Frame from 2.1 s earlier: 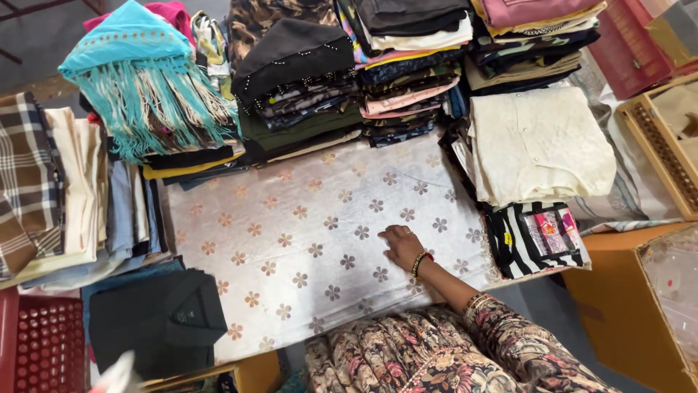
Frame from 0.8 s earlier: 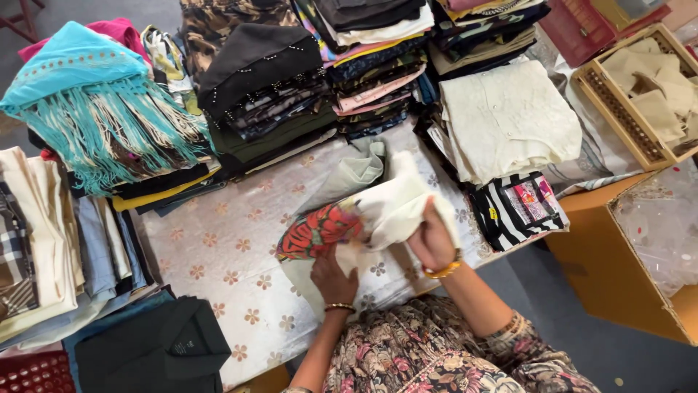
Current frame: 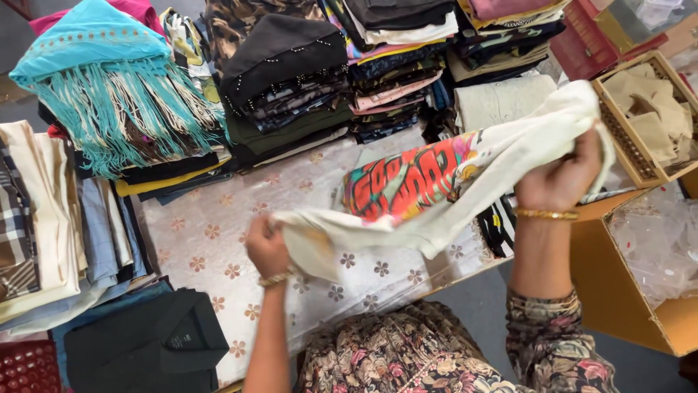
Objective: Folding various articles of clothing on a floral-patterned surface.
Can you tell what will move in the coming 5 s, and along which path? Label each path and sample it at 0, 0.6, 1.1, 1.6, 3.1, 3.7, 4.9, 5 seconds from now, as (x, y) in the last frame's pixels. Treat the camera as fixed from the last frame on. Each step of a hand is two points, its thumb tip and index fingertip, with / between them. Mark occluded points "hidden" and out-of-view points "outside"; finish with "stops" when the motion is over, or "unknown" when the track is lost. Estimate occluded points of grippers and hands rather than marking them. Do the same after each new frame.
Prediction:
pale green graphic T-shirt: (436, 186) (471, 202) (296, 235) (301, 242) (328, 225) (332, 239) (313, 229) (307, 228)
left hand: (280, 222)/(277, 220) (335, 311)/(341, 314) (258, 336)/(243, 336) (253, 279)/(239, 255) (227, 182)/(219, 180) (227, 227)/(223, 231) (190, 214)/(181, 217) (199, 212)/(186, 209)

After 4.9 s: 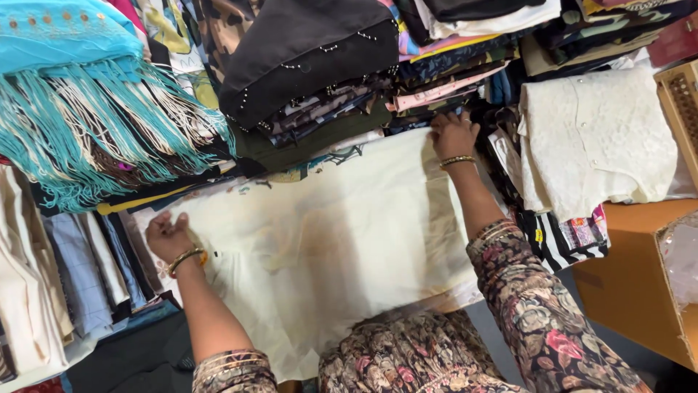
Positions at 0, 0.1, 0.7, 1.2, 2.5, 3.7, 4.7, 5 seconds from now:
pale green graphic T-shirt: (327, 240) (321, 240) (335, 236) (338, 238) (334, 229) (342, 227) (332, 229) (331, 214)
left hand: (180, 214)/(169, 219) (192, 216)/(175, 213) (275, 254)/(266, 241) (275, 321)/(251, 315) (243, 312)/(243, 313) (256, 261)/(234, 243) (249, 321)/(242, 316) (213, 279)/(214, 275)
right hand: (430, 137)/(436, 125) (417, 144)/(422, 128) (435, 209)/(441, 183) (453, 246)/(465, 221) (459, 234)/(463, 219) (338, 265)/(318, 247) (452, 264)/(439, 235) (462, 225)/(462, 215)

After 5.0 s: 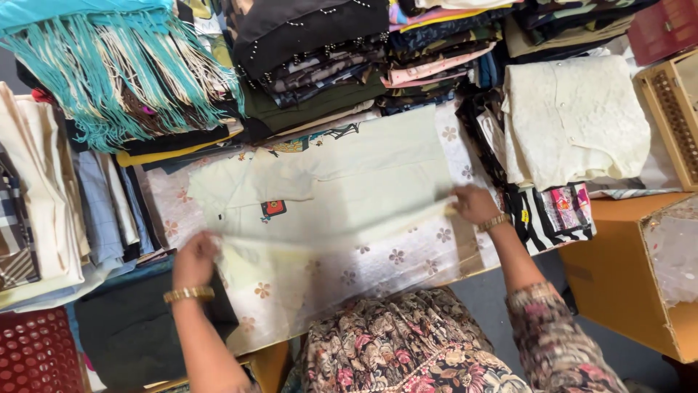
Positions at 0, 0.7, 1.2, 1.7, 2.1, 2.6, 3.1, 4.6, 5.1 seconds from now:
pale green graphic T-shirt: (325, 188) (325, 182) (325, 188) (318, 185) (327, 189) (329, 197) (324, 203) (329, 195) (323, 191)
left hand: (211, 242)/(212, 239) (233, 256)/(211, 248) (215, 254)/(206, 251) (266, 248)/(251, 230) (284, 205)/(258, 191) (278, 248)/(266, 231) (255, 198)/(235, 189) (267, 243)/(259, 227) (326, 224)/(314, 197)
right hand: (451, 204)/(451, 195) (437, 189)/(452, 172) (453, 186)/(463, 170) (439, 187)/(451, 179) (400, 192)/(406, 170) (311, 205)/(302, 181) (306, 192)/(300, 170) (338, 235)/(324, 218) (394, 190)/(399, 163)

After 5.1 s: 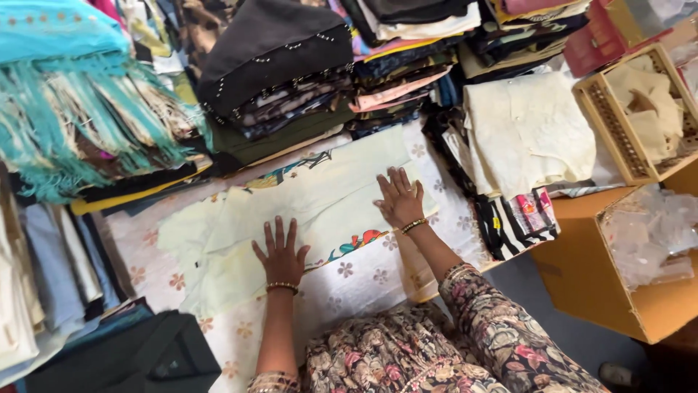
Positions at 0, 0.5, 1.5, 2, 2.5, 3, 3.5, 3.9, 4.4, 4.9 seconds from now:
pale green graphic T-shirt: (305, 213) (305, 213) (305, 213) (298, 213) (278, 229) (281, 229) (281, 226) (265, 235) (263, 242) (264, 248)
left hand: (309, 245)/(295, 219) (315, 228)/(301, 205) (269, 230)/(249, 210) (356, 230)/(347, 214) (330, 204)/(329, 194) (347, 216)/(345, 193) (357, 219)/(349, 198) (334, 220)/(324, 207) (311, 250)/(286, 235) (311, 272)/(301, 266)
right hand: (374, 205)/(377, 178) (374, 194)/(378, 167) (373, 193)/(375, 169) (398, 173)/(414, 156) (351, 219)/(350, 192) (373, 225)/(366, 206) (368, 207)/(370, 182) (340, 222)/(339, 194) (290, 235)/(271, 228) (259, 207)/(249, 206)

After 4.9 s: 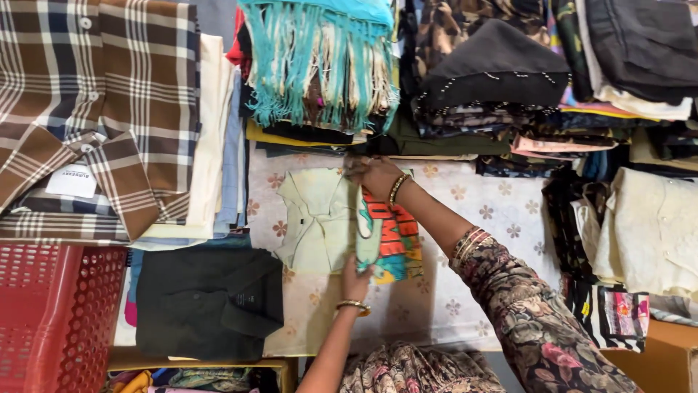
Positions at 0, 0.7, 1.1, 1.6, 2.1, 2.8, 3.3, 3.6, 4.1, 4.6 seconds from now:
pale green graphic T-shirt: (349, 224) (339, 221) (349, 234) (456, 216) (429, 227) (420, 231) (424, 231) (431, 230) stops
left hand: (373, 266)/(366, 256) (300, 263)/(284, 252) (319, 257)/(309, 246) (411, 229)/(409, 201) (378, 275)/(383, 266) (390, 268)/(380, 256) (388, 271)/(378, 252) (436, 249)/(440, 224) (429, 220)/(431, 196) (423, 218)/(416, 190)
right hand: (365, 185)/(355, 180) (307, 181)/(285, 173) (393, 212)/(380, 195) (543, 235)/(552, 221) (490, 290)/(488, 279) (473, 264)/(481, 265) (480, 268)/(487, 263) (448, 256)/(454, 231) (442, 218)/(447, 192) (444, 214)/(451, 187)

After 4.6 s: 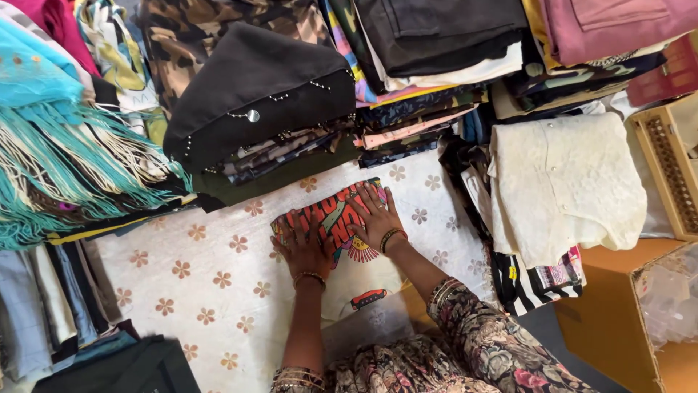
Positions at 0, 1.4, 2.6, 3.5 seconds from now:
pale green graphic T-shirt: (340, 247) (340, 247) (264, 356) outside
left hand: (330, 237)/(313, 212) (345, 330)/(337, 305) outside/(230, 385) outside
right hand: (349, 226)/(348, 195) (396, 307)/(389, 280) (318, 327)/(298, 298) (131, 377)/(116, 350)

